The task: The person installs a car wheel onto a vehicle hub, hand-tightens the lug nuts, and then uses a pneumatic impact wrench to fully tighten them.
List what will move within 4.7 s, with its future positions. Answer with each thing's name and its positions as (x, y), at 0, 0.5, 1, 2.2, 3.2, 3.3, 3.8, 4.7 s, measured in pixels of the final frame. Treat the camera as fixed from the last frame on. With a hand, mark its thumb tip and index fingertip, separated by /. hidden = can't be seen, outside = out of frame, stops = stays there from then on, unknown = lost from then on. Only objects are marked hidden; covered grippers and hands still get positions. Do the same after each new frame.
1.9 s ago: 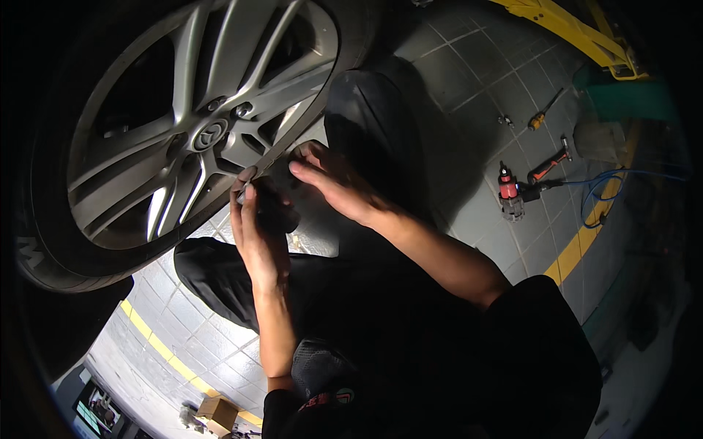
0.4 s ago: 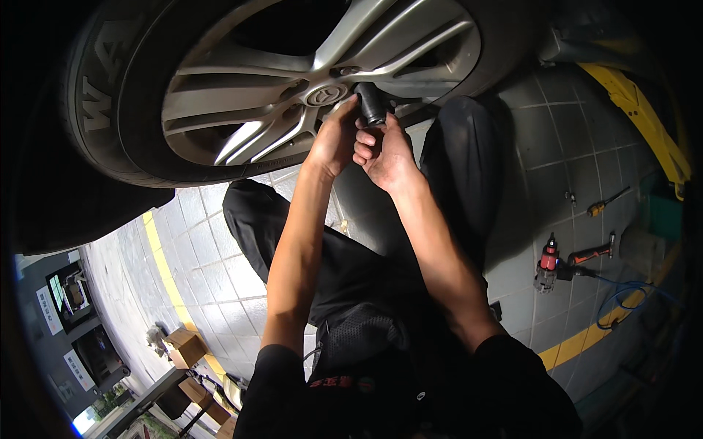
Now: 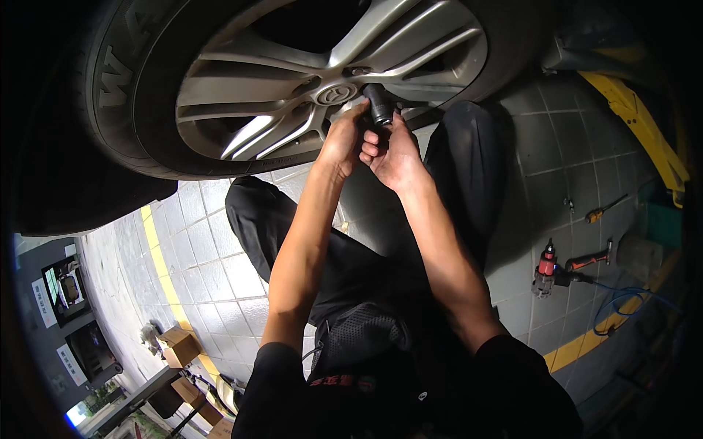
black deep impact socket: (379, 104) (375, 104) (376, 105) (377, 106) (368, 107) (365, 107) (356, 115) (347, 190)
left hand: (363, 96)/(378, 120) (377, 96)/(377, 118) (377, 94)/(378, 109) (374, 93)/(375, 120) (350, 92)/(356, 122) (349, 95)/(353, 118) (353, 91)/(363, 98) (358, 195)/(350, 205)
right hand: (389, 107)/(376, 125) (389, 105)/(373, 131) (382, 104)/(379, 121) (388, 101)/(375, 127) (386, 102)/(360, 128) (384, 104)/(359, 128) (427, 164)/(440, 126) (558, 205)/(567, 203)

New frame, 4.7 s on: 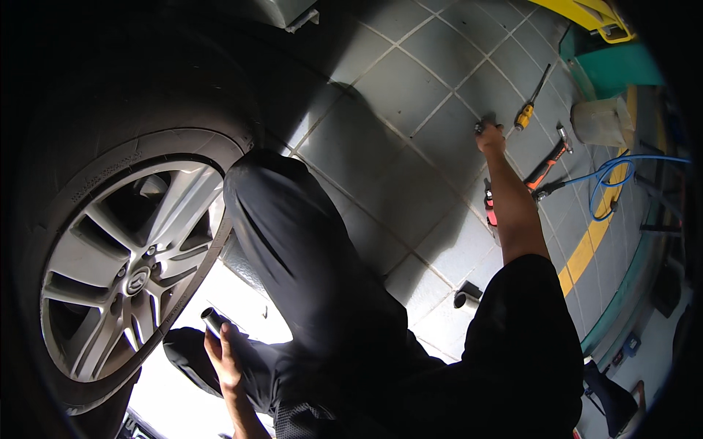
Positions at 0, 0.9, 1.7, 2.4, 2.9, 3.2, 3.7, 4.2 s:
black deep impact socket: (214, 324) (224, 316) (230, 307) (216, 360) (204, 338) (200, 324) (186, 319) (157, 347)
chrome lug nut: (479, 128) (451, 151) (365, 207) (203, 365) (199, 346) (193, 327) (160, 266) (163, 262)
left hand: (223, 325)/(228, 330) (238, 320)/(237, 322) (246, 312)/(232, 299) (227, 357)/(208, 345) (213, 343)/(201, 330) (207, 326)/(192, 313) (190, 313)/(194, 316) (161, 335)/(145, 331)
right hand: (474, 130)/(484, 121) (449, 157)/(450, 141) (368, 212)/(358, 193) (215, 355)/(211, 338) (208, 337)/(217, 332) (200, 313)/(207, 306) (165, 253)/(172, 251) (162, 245)/(165, 260)

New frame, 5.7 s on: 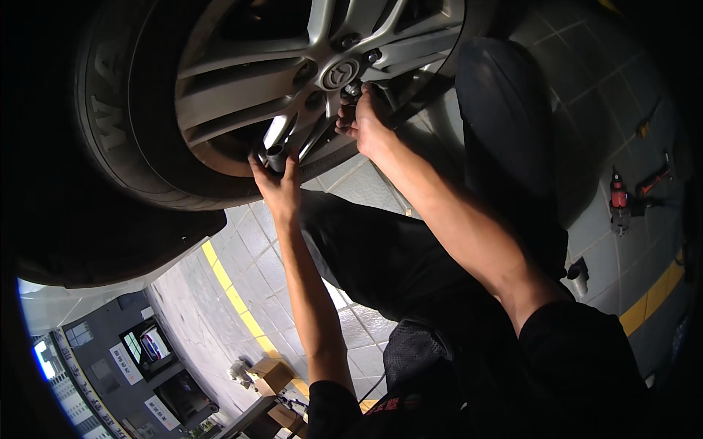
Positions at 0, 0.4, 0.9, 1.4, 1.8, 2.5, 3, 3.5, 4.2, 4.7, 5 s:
black deep impact socket: (276, 159) (277, 158) (278, 159) (269, 156) (264, 159) (260, 162) (265, 167) (288, 148) (291, 151) stops
chrome lug nut: hidden hidden hidden hidden hidden (556, 90) (564, 120) (430, 109) (327, 99) stops
left hand: (290, 150)/(267, 142) (290, 151)/(266, 143) (290, 151)/(266, 143) (289, 149)/(266, 141) (282, 149)/(263, 144) (277, 158)/(242, 155) (281, 158)/(241, 159) (299, 145)/(259, 143) (305, 144)/(271, 135) (304, 147)/(267, 138) (302, 151)/(265, 142)
right hand: (359, 87)/(343, 103) (365, 84)/(345, 102) (356, 84)/(345, 101) (353, 82)/(336, 100) (350, 81)/(337, 99) (551, 90)/(558, 82) (565, 122)/(560, 115) (432, 111)/(436, 105) (325, 93)/(325, 102) (324, 94)/(318, 122) (321, 95)/(320, 121)

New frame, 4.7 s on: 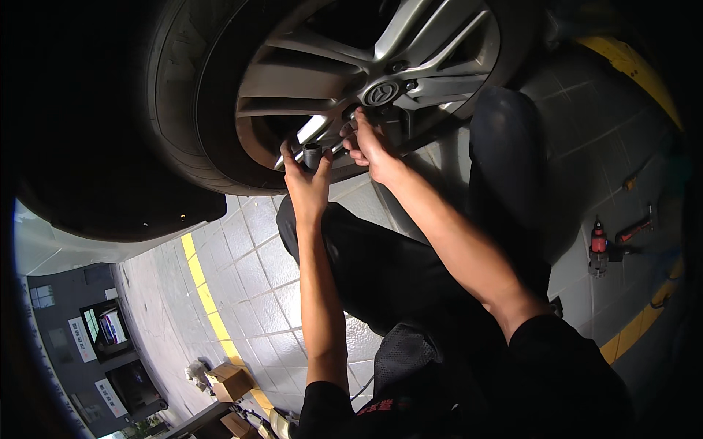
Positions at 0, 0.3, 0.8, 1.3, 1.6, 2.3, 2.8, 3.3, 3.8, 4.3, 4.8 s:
black deep impact socket: (312, 156) (311, 157) (308, 154) (294, 157) (286, 158) (290, 157) (309, 150) (307, 157) (322, 155) stops
left hand: (329, 152)/(295, 136) (324, 156)/(289, 139) (322, 155)/(287, 139) (313, 154)/(293, 143) (305, 154)/(290, 147) (305, 157)/(284, 143) (323, 154)/(294, 140) (322, 159)/(284, 144) (336, 155)/(297, 142) stops
right hand: (358, 108)/(346, 132) (355, 108)/(348, 132) (347, 112)/(335, 131) (353, 108)/(348, 135) (339, 113)/(356, 111) (346, 113)/(338, 131) (346, 111)/(342, 121) (349, 116)/(328, 134) (353, 118)/(345, 128) (356, 117)/(345, 125) (350, 117)/(344, 127)

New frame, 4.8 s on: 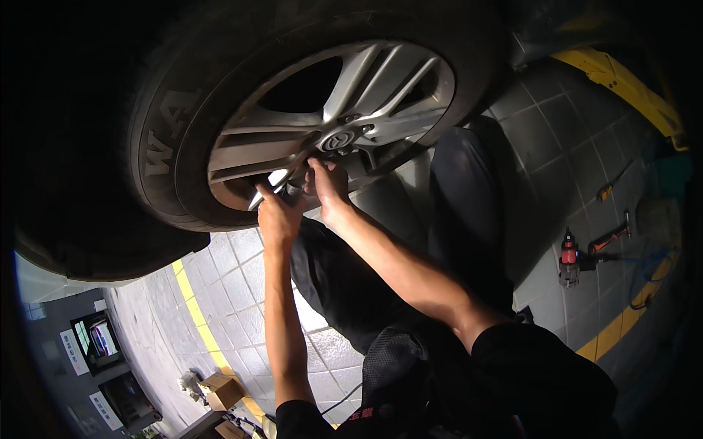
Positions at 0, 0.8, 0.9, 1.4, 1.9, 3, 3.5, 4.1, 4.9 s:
black deep impact socket: (292, 194) (273, 203) (284, 195) (284, 198) (298, 187) (301, 193) (302, 192) (299, 191) (316, 213)
chrome lug nut: hidden hidden hidden (514, 171) (354, 158) (328, 137) (332, 133) (327, 134) (325, 134)
left hand: (303, 193)/(264, 183) (291, 197)/(264, 188) (294, 193)/(270, 186) (292, 199)/(259, 185) (306, 194)/(264, 179) (311, 191)/(267, 176) (313, 191)/(269, 177) (311, 193)/(267, 178) (298, 200)/(321, 195)
right hand: (314, 157)/(309, 166) (499, 202)/(502, 192) (498, 203)/(501, 196) (527, 167)/(504, 156) (354, 155)/(356, 160) (326, 129)/(323, 133) (334, 126)/(316, 145) (325, 130)/(314, 147) (343, 135)/(326, 156)

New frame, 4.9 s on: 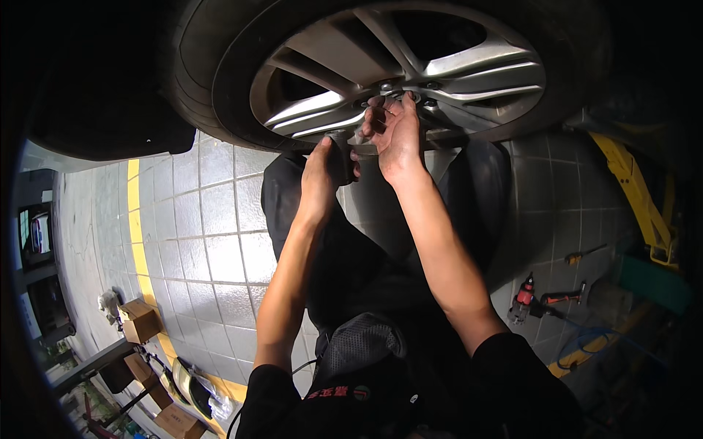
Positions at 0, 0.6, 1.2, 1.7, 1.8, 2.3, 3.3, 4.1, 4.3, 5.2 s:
black deep impact socket: (339, 159) (403, 128) (399, 130) (392, 126) (395, 126) (395, 126) (398, 128) (393, 124) (393, 126) (374, 116)
left hand: (327, 137)/(352, 144) (395, 119)/(399, 127) (391, 116)/(396, 136) (387, 119)/(392, 140) (394, 118)/(395, 138) (389, 121)/(390, 142) (394, 121)/(396, 140) (391, 116)/(387, 140) (395, 115)/(389, 137) (369, 120)/(381, 138)
right hand: (406, 96)/(377, 107) (396, 137)/(395, 138) (406, 130)/(389, 140) (406, 135)/(386, 143) (409, 130)/(387, 141) (403, 132)/(382, 142) (405, 135)/(387, 142) (404, 122)/(382, 141) (406, 122)/(385, 145) (375, 132)/(367, 154)

